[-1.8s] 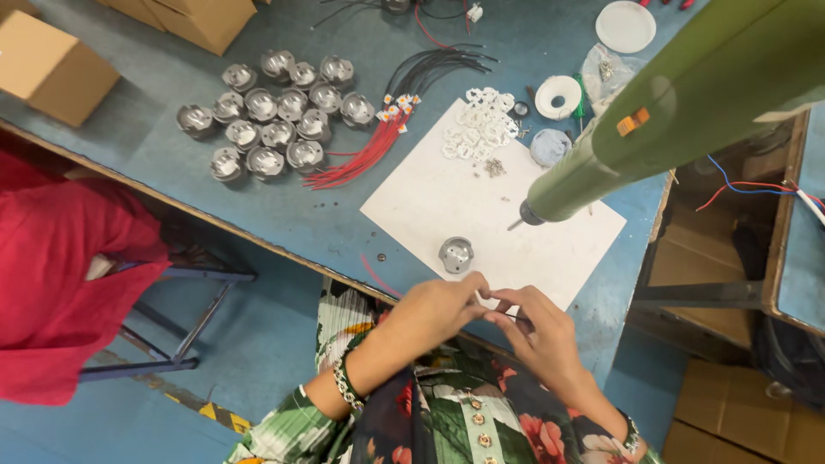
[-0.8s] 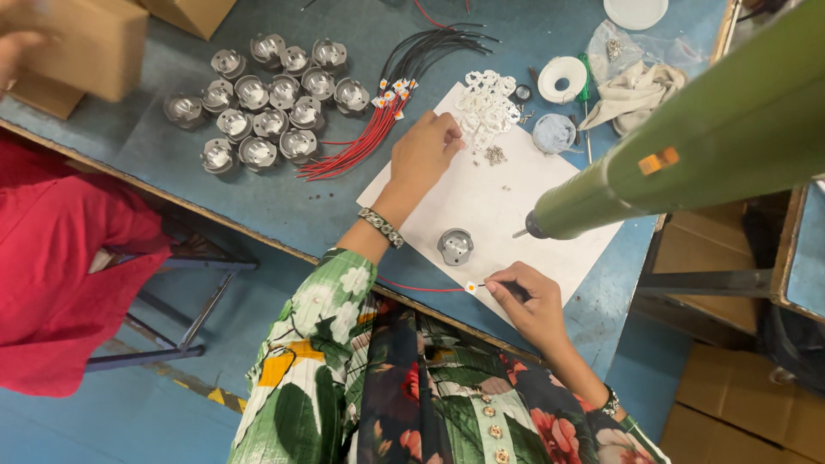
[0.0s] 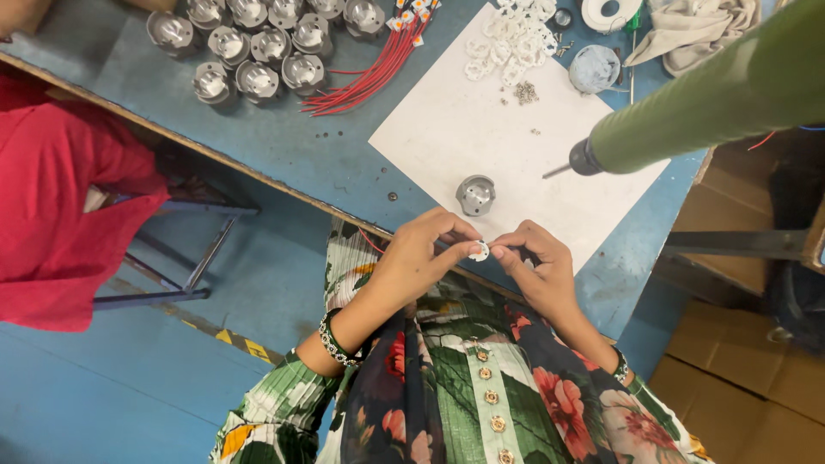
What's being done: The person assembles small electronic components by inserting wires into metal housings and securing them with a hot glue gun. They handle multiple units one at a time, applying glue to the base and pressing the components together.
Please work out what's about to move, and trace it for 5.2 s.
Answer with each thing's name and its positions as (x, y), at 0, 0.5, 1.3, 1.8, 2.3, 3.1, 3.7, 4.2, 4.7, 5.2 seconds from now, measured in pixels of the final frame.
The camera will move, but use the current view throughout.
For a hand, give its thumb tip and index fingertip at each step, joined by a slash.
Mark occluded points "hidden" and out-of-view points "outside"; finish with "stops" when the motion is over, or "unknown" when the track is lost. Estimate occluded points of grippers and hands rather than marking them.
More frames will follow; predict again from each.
LED chip with red and black wires: (478, 250) (482, 255) (481, 242) (481, 243) (483, 240) (500, 259) (498, 264) (492, 260) stops
white plastic holder ring: (478, 250) (482, 255) (482, 244) (481, 243) (483, 240) (500, 259) (498, 264) (492, 260) stops
left hand: (477, 248)/(473, 237) (480, 252)/(478, 244) (462, 259)/(459, 239) (467, 245)/(461, 242) (473, 248)/(467, 241) (485, 262)/(479, 252) (483, 266)/(479, 256) (478, 263)/(472, 253) (474, 263)/(467, 253) (472, 263)/(467, 253)
right hand: (496, 251)/(494, 248) (499, 254)/(497, 255) (495, 248)/(495, 248) (494, 248)/(495, 251) (498, 245)/(500, 241) (661, 82)/(692, 49) (647, 55)/(682, 11) (674, 58)/(681, 37) (670, 56)/(702, 19) (650, 62)/(691, 16)

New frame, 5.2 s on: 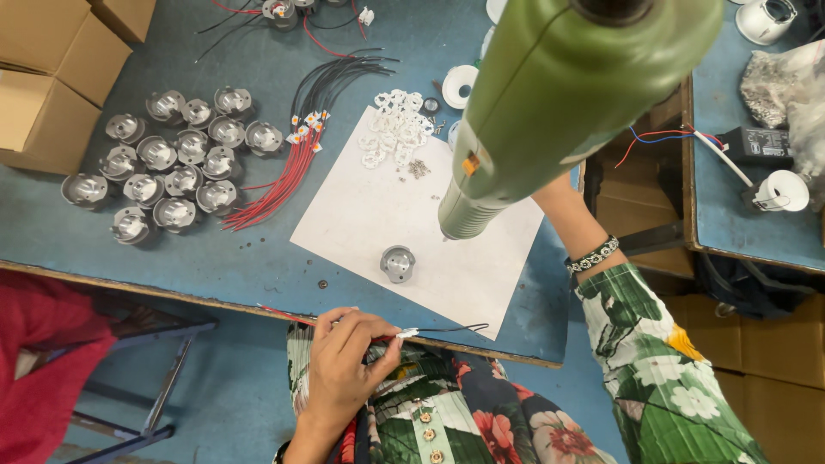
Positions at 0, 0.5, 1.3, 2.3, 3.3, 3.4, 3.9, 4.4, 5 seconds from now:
LED chip with red and black wires: (407, 333) (409, 334) (403, 341) (407, 335) (420, 333) (420, 335) (411, 343) (408, 347) (409, 351)
white plastic holder ring: (407, 333) (409, 334) (403, 341) (407, 335) (420, 333) (420, 335) (411, 344) (409, 349) (409, 352)
thin flat paste applicator stick: hidden hidden hidden hidden (504, 282) (458, 319) (428, 338) (422, 343) (418, 347)
left hand: (396, 340)/(387, 333) (399, 340)/(390, 334) (392, 346)/(382, 341) (397, 341)/(389, 334) (410, 338)/(398, 333) (408, 339)/(399, 335) (399, 343)/(389, 346) (398, 350)/(384, 351) (397, 354)/(384, 359)
right hand: (491, 144)/(503, 110) (492, 149)/(499, 115) (516, 141)/(506, 137) (516, 134)/(513, 120) (538, 271)/(543, 271) (501, 309)/(499, 307) (474, 327)/(471, 321) (471, 329)/(463, 328) (467, 332)/(455, 337)

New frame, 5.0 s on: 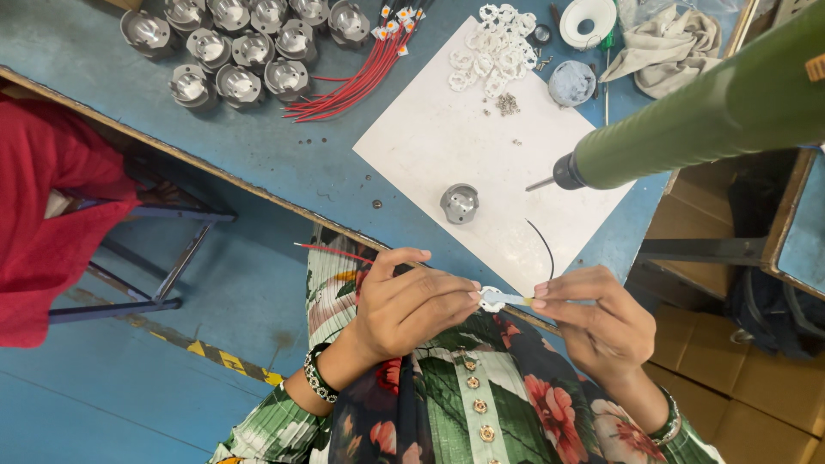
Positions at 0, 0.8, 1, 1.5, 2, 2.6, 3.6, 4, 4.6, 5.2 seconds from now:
LED chip with red and black wires: (491, 299) (494, 307) (491, 306) (490, 304) (484, 312) (484, 309) (470, 266) (470, 250) (466, 213) (469, 201)
white plastic holder ring: (491, 300) (494, 308) (491, 307) (490, 304) (484, 312) (484, 309) (470, 266) (470, 250) (466, 213) (469, 201)
thin flat paste applicator stick: (514, 299) (522, 309) (521, 308) (533, 305) hidden hidden (593, 115) stops
left hand: (475, 298)/(464, 300) (477, 310)/(467, 310) (476, 309)/(466, 309) (472, 307)/(462, 310) (467, 310)/(460, 311) (469, 309)/(462, 308) (456, 273)/(452, 266) (454, 253)/(453, 242) (459, 210)/(459, 205) (451, 199)/(452, 197)
right hand: (547, 297)/(539, 299) (554, 299)/(556, 304) (555, 298)/(559, 302) (576, 290)/(583, 299) (636, 140)/(646, 119) (597, 132)/(617, 109) (486, 273)/(490, 268) (483, 258)/(486, 255) (478, 216)/(485, 213) (477, 209)/(482, 206)

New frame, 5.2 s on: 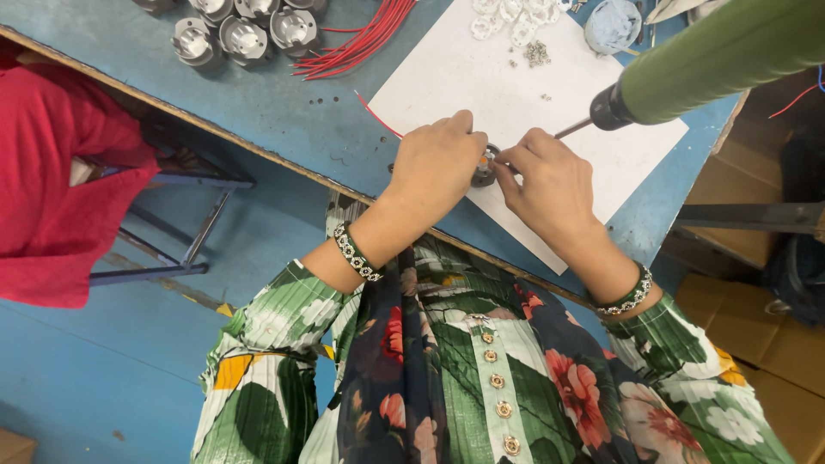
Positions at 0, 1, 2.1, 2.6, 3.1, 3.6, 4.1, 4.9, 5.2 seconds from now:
left hand: (468, 156)/(470, 154) (476, 167)/(471, 164) (466, 172)/(467, 170) (472, 171)/(469, 168) (473, 169)/(474, 165) (479, 169)/(472, 166) (463, 185)/(457, 180) (455, 169)/(473, 163) (455, 170)/(471, 159)
right hand: (496, 167)/(501, 164) (492, 175)/(494, 173) (500, 177)/(501, 170) (498, 174)/(510, 176) (502, 179)/(508, 172) (502, 176)/(508, 174) (489, 174)/(498, 175) (487, 188)/(494, 136) (473, 183)/(486, 129)

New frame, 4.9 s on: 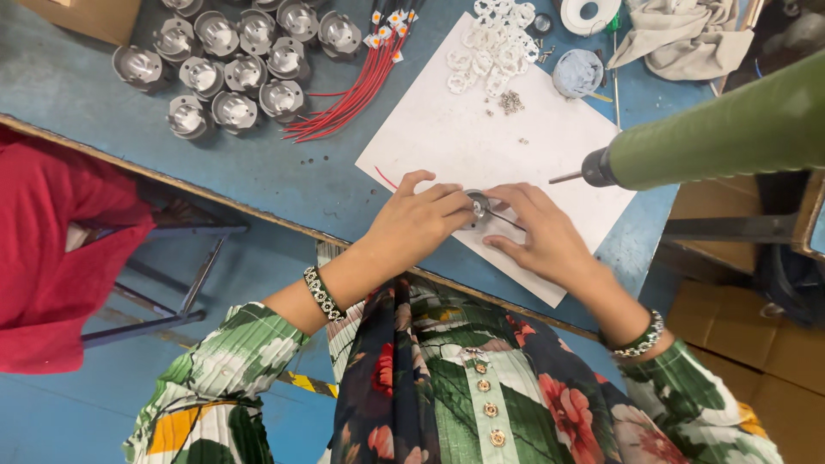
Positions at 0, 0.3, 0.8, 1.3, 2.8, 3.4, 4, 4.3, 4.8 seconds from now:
LED chip with red and black wires: (473, 209) (474, 210) (491, 215) (503, 221) (515, 229) (523, 229) (514, 227) stops
white plastic holder ring: (474, 209) (475, 210) (492, 215) (503, 221) (517, 228) (524, 228) (516, 227) stops
round grey metal housing: (474, 209) (477, 209) (496, 216) (507, 221) (522, 231) (525, 230) (521, 228) stops
left hand: (453, 224)/(469, 217) (453, 225)/(467, 214) (470, 227)/(482, 219) (483, 230)/(490, 222) (495, 233)/(497, 231) (506, 246)/(511, 231) (496, 235)/(503, 226) (491, 239)/(509, 225) (487, 232)/(498, 231)
right hand: (485, 240)/(487, 192) (471, 235)/(479, 186) (494, 241)/(497, 192) (502, 242)/(505, 197) (511, 252)/(516, 207) stops

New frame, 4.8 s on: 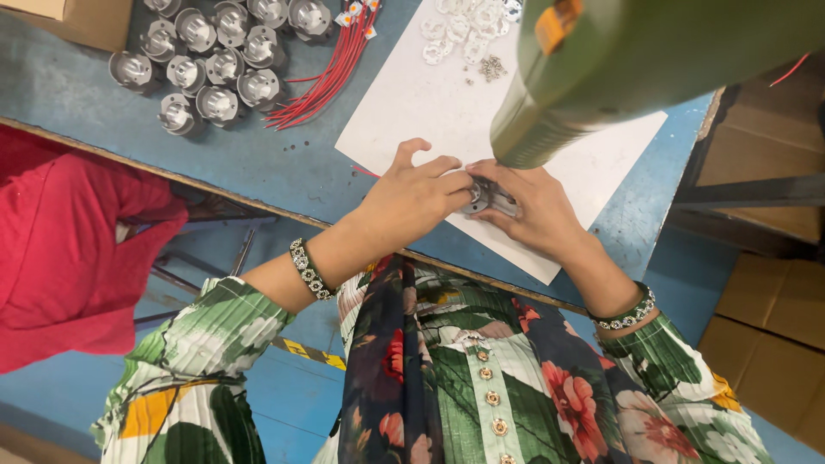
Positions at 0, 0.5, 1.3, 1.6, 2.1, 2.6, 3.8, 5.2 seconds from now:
LED chip with red and black wires: (473, 195) (471, 191) (468, 194) (466, 193) (469, 194) (469, 195) (461, 197) (503, 224)
white plastic holder ring: (474, 195) (472, 191) (469, 194) (467, 193) (470, 194) (470, 195) (460, 197) (500, 226)
round grey metal housing: (477, 195) (474, 192) (470, 195) (468, 194) (474, 196) (472, 196) (455, 201) (449, 193)
left hand: (446, 205)/(458, 203) (443, 206)/(462, 199) (443, 202)/(462, 195) (444, 221)/(459, 194) (451, 205)/(455, 194) (455, 215)/(458, 196) (461, 221)/(457, 171) (436, 251)/(433, 225)
right hand: (474, 221)/(473, 169) (475, 217)/(469, 168) (467, 219)/(467, 170) (466, 219)/(469, 170) (470, 220)/(472, 170) (472, 220)/(471, 170) (474, 181)/(476, 177) (546, 222)/(547, 215)

